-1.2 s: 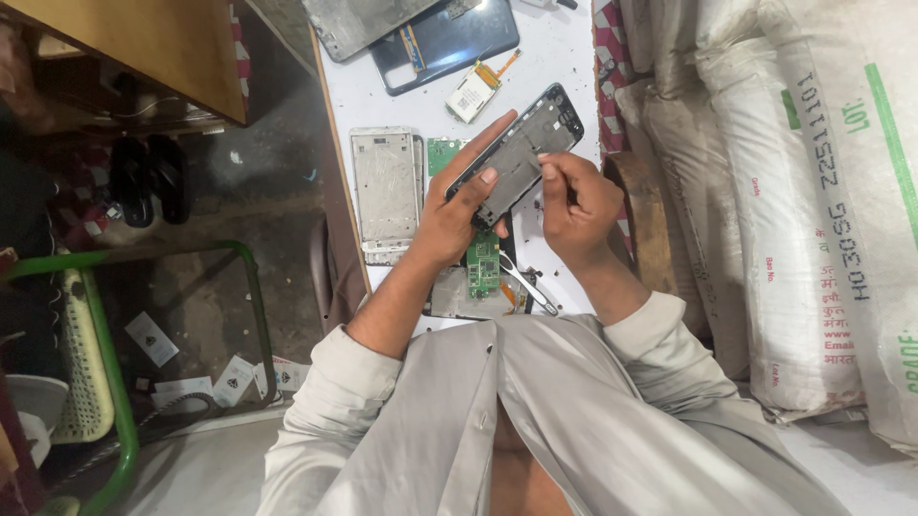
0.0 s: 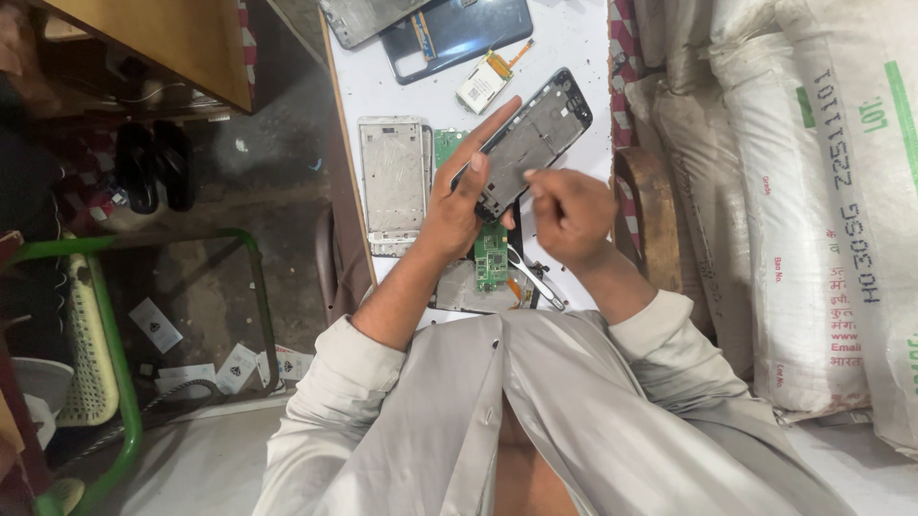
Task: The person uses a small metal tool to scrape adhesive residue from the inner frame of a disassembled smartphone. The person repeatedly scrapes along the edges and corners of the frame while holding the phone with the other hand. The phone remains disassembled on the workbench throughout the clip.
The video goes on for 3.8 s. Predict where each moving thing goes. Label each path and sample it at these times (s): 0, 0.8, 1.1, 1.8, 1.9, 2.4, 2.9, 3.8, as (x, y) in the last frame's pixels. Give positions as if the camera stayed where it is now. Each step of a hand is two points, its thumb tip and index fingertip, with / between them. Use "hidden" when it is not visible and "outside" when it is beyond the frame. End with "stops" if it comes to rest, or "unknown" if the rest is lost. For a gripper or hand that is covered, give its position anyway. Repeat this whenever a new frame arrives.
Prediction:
small metal scraping tool: (524, 171) (542, 143) (544, 142) (538, 160) (520, 178) (524, 169) (545, 163) (551, 153)
left hand: (476, 156)/(512, 105) (484, 168)/(519, 106) (496, 174)/(521, 111) (509, 176)/(517, 114) (507, 173)/(517, 112) (499, 172)/(511, 114) (491, 173)/(511, 122) (494, 164)/(520, 122)
right hand: (539, 177)/(534, 170) (552, 157)/(549, 147) (554, 162)/(549, 150) (538, 177)/(545, 158) (521, 190)/(528, 173) (528, 185)/(530, 178) (544, 177)/(545, 184) (549, 162)/(558, 167)

